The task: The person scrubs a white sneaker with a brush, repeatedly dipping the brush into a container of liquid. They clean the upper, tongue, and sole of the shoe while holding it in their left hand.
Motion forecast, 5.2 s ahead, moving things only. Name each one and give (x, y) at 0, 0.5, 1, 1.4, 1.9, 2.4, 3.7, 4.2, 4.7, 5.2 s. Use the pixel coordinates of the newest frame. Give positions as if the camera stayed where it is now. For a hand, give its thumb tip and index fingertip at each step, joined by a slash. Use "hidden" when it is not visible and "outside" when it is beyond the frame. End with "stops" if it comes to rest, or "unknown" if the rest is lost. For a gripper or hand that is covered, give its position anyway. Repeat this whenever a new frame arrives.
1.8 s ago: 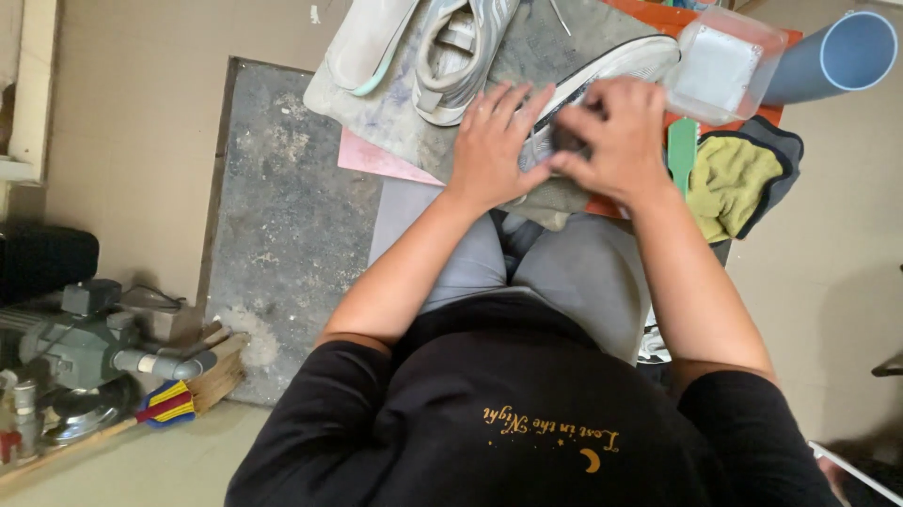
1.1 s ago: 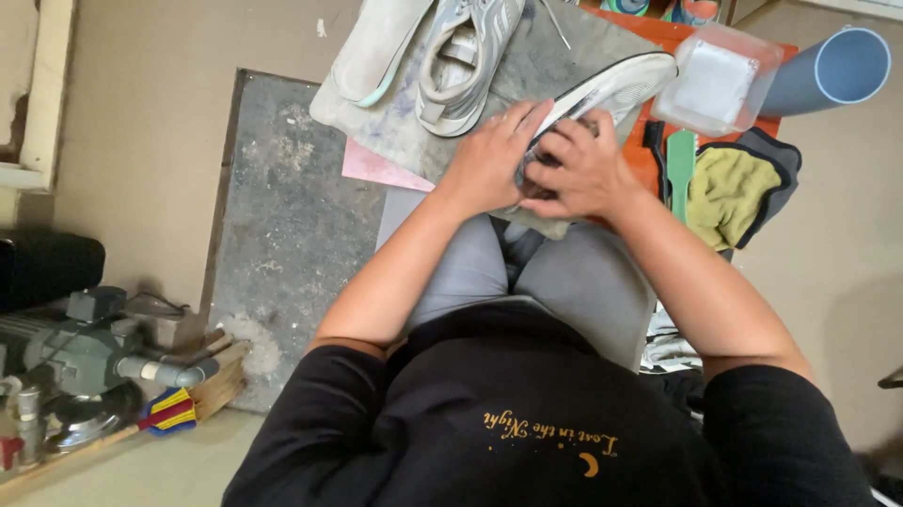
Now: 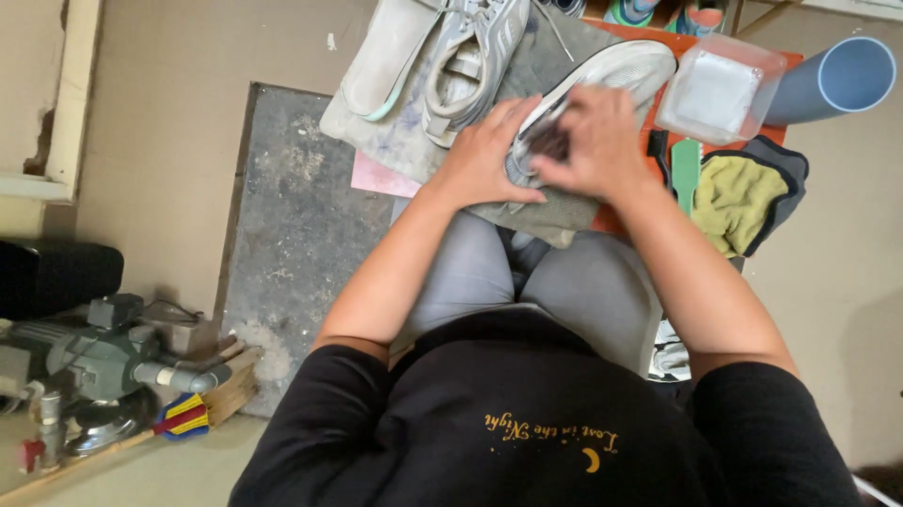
white and gray sneaker: (593, 87) (578, 110) (593, 119) (588, 115) (581, 112) (554, 110) (582, 124) (601, 107) (601, 96) (555, 107)
dark brown scrub brush: (556, 138) (625, 61) (722, 62) (730, 75) (718, 55) (718, 59) (707, 36) (512, 162) (518, 156) (557, 120)
left hand: (543, 201)/(540, 96) (546, 197)/(535, 94) (549, 199)/(540, 105) (529, 165)/(521, 115) (536, 165)/(514, 145) (512, 181)/(487, 200) (536, 188)/(522, 162) (537, 189)/(494, 129) (524, 184)/(490, 111) (524, 174)/(489, 111)
right hand: (533, 164)/(565, 131) (597, 65)/(648, 48) (775, 25)/(798, 21) (705, 85)/(743, 58) (696, 78)/(750, 49) (690, 81)/(728, 61) (686, 44)/outside (482, 173)/(513, 146) (494, 158)/(523, 132) (525, 126)/(565, 104)

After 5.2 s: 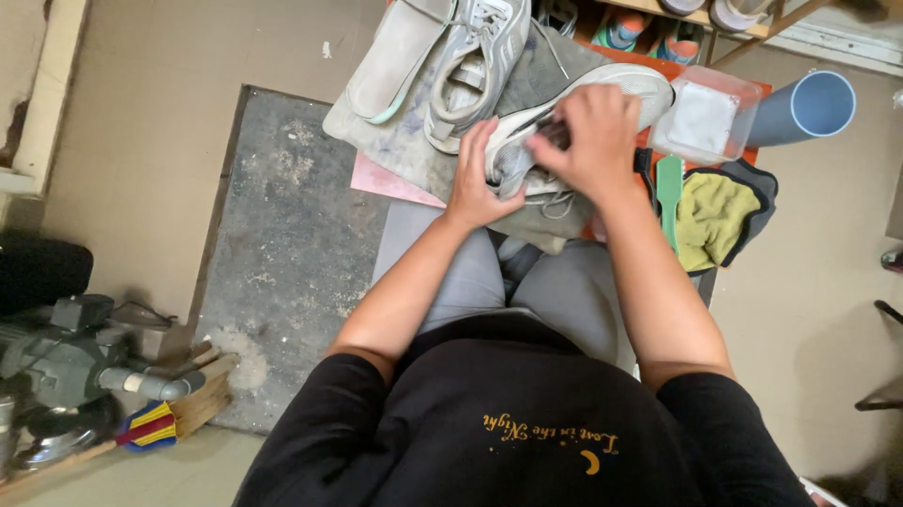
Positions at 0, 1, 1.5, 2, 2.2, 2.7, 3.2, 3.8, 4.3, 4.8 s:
white and gray sneaker: (556, 121) (553, 127) (590, 120) (554, 127) (578, 108) (543, 135) (587, 122) (590, 116) (595, 118) (563, 126)
dark brown scrub brush: (559, 132) (580, 116) (522, 165) (575, 109) (542, 153) (570, 108) (509, 176) (537, 135) (530, 145) (612, 79)
right hand: (530, 136)/(567, 118) (547, 121)/(579, 103) (504, 181)/(521, 146) (539, 123)/(579, 88) (520, 178)/(541, 132) (538, 115)/(572, 79) (486, 189)/(491, 147) (509, 142)/(521, 82) (503, 155)/(494, 104) (584, 89)/(621, 18)

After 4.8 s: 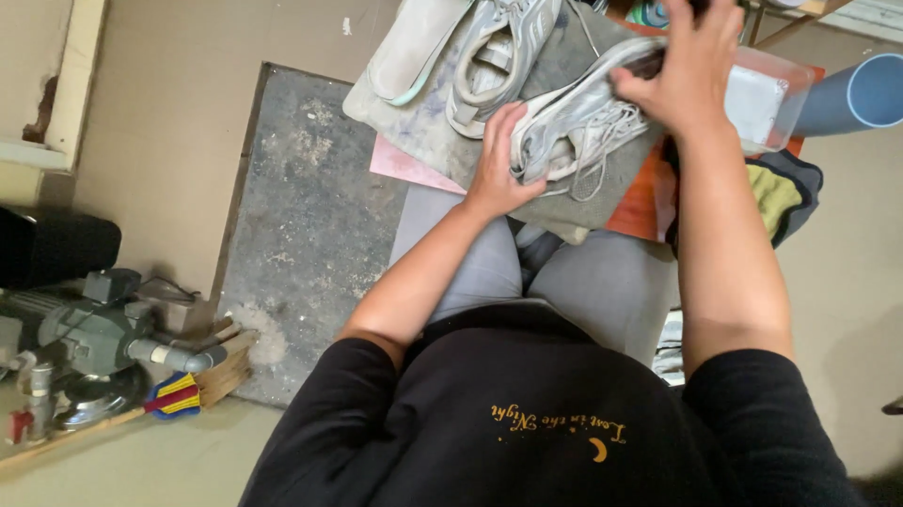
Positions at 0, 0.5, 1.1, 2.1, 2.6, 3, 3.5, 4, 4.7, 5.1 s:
white and gray sneaker: (593, 113) (588, 112) (636, 101) (596, 143) (620, 130) (619, 129) (568, 152) (618, 131) (633, 116) (613, 127)
dark brown scrub brush: (649, 62) (641, 69) (561, 130) (651, 88) (523, 166) (529, 162) (606, 120) (525, 164) (539, 146) (622, 124)
left hand: (547, 168)/(526, 108) (548, 172)/(528, 108) (538, 166)/(520, 115) (546, 188)/(519, 151) (528, 158)/(483, 138) (529, 151)/(491, 144) (552, 177)/(496, 160) (509, 162)/(522, 129) (540, 156)/(483, 126) (540, 151)/(479, 124)
right hand: (618, 72)/outside (598, 74)/outside (528, 142)/(545, 77) (619, 75)/(689, 5) (489, 155)/(501, 103) (501, 170)/(508, 121) (571, 115)/(631, 39) (497, 162)/(511, 104) (524, 135)/(524, 97) (498, 155)/(478, 118)

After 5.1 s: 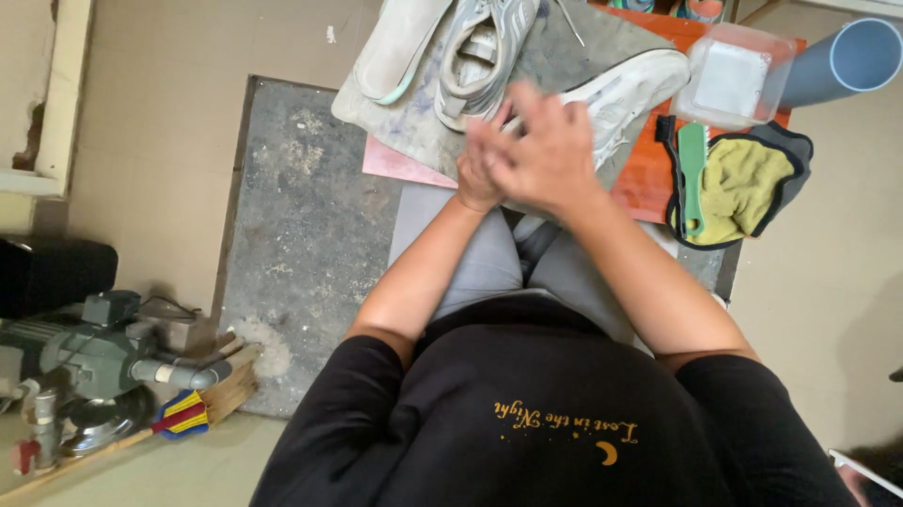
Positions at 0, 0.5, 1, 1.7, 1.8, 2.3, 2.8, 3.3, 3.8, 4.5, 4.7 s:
white and gray sneaker: (601, 110) (581, 110) (627, 106) (645, 97) (629, 102) (650, 109) (657, 76) (665, 91) (657, 77) (640, 95) (634, 90)
dark brown scrub brush: (609, 105) (745, 59) (728, 59) (748, 41) (664, 94) (746, 46) (692, 95) (746, 100) (709, 109) (751, 46) (675, 103)
left hand: (529, 140)/(467, 116) (573, 115)/(500, 106) (625, 101)/(547, 65) (656, 92)/(564, 48) (639, 85)/(656, 25) (665, 107)/(594, 45) (641, 115)/(600, 4) (678, 136)/outside (658, 123)/outside (657, 131)/outside (645, 115)/outside
right hand: (488, 145)/(466, 110) (840, 6)/outside (679, 37)/outside (714, 25)/outside (591, 76)/outside outside (613, 128)/(762, 13) (739, 145)/outside (628, 148)/(710, 108) (688, 65)/outside (624, 124)/(667, 52)

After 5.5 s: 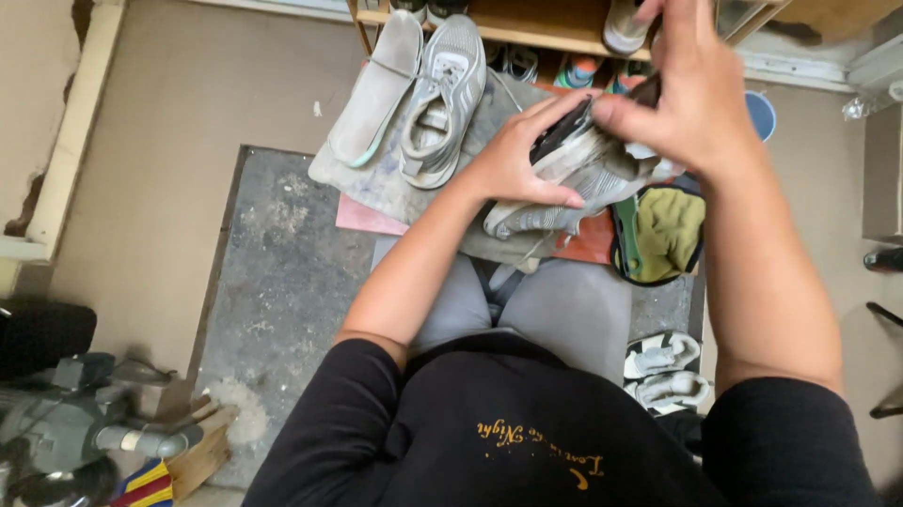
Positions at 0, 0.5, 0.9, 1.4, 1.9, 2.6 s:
white and gray sneaker: (584, 166) (563, 172) (563, 165) (556, 157) (569, 170) (569, 170)
dark brown scrub brush: (641, 96) (600, 128) (616, 96) (595, 138) (629, 109) (631, 120)
left hand: (585, 201)/(592, 89) (569, 195)/(582, 96) (564, 191)/(572, 89) (568, 196)/(580, 95) (570, 205)/(588, 102) (580, 193)/(589, 95)
right hand: (589, 118)/(644, 19) (567, 130)/(586, 11) (565, 111)/outside (546, 157)/(596, 67) (576, 127)/(621, 27) (585, 122)/(652, 20)

